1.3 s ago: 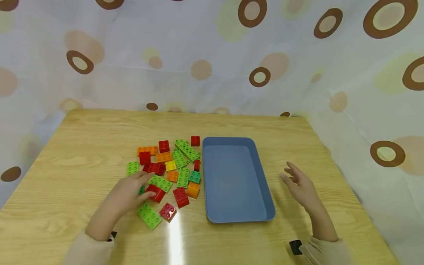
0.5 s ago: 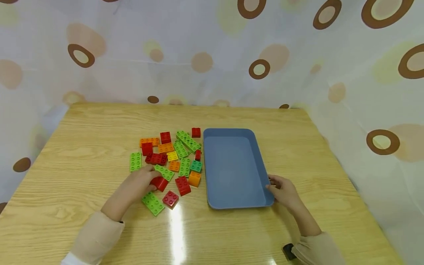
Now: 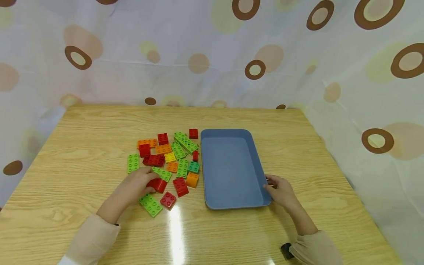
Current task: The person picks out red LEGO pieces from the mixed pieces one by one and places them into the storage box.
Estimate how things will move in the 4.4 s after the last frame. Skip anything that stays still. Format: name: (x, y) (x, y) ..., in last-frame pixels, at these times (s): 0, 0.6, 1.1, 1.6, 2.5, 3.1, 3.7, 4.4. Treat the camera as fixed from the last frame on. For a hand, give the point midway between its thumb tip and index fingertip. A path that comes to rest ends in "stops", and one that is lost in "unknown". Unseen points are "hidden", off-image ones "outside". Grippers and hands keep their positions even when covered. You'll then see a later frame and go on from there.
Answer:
red curved LEGO brick: (157, 185) (197, 153) (217, 150) stops
narrow red LEGO brick: (195, 156) hidden hidden hidden (197, 156) (203, 145) (211, 162) (211, 162)
left hand: (165, 183) (202, 154) (220, 150) (220, 153) (205, 155) (211, 147) (219, 161) (218, 159)

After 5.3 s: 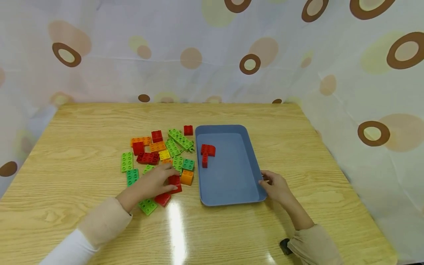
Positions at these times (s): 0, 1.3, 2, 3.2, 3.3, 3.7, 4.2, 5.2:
red rounded LEGO brick: (175, 184) (192, 172) (213, 177) (209, 178) stops
square red LEGO brick: (163, 199) (163, 199) (163, 199) (163, 199) (163, 199) (163, 200) (172, 189) (226, 193)
left hand: (186, 180) (203, 172) (220, 176) (196, 179) (186, 184) (175, 199) (185, 188) (232, 193)

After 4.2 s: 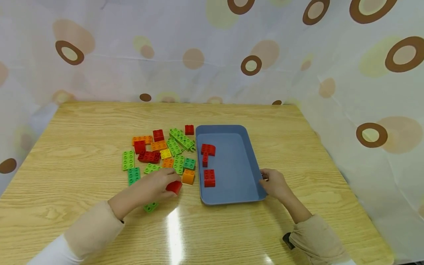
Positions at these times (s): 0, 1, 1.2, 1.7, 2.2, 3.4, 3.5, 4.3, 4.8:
square red LEGO brick: (174, 187) (226, 192) stops
long red LEGO brick: (149, 157) (149, 157) (149, 157) (149, 157) (149, 157) (151, 157) (151, 156) (206, 148) (231, 173)
left hand: (186, 187) (232, 192) (232, 192) (233, 190) (201, 161) (158, 156) (157, 155) (210, 148) (233, 171)

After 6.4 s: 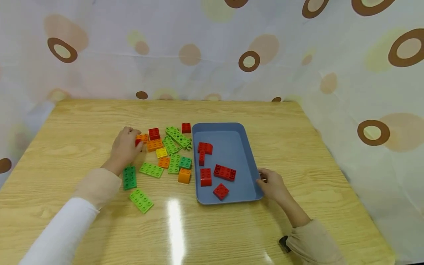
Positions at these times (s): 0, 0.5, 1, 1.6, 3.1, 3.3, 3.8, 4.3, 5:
small red LEGO block: (138, 143) (139, 142) (141, 131) (212, 140) (222, 157) stops
square red LEGO brick: (154, 134) (154, 134) (154, 134) (154, 134) (154, 134) (154, 134) (157, 132) (162, 124) (203, 123)
left hand: (150, 137) (150, 142) (154, 129) (221, 139) (181, 122) (169, 129) (167, 132) (173, 124) (212, 123)

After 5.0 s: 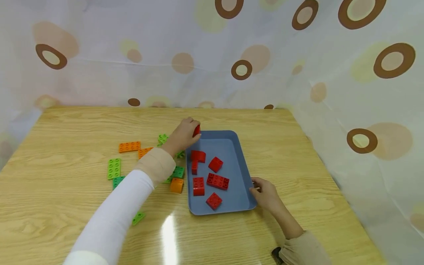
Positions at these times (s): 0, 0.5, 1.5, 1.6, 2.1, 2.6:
square red LEGO brick: (197, 130) (200, 139) (197, 143) stops
left hand: (206, 130) (209, 139) (198, 129) (192, 128) (187, 136) (187, 137)

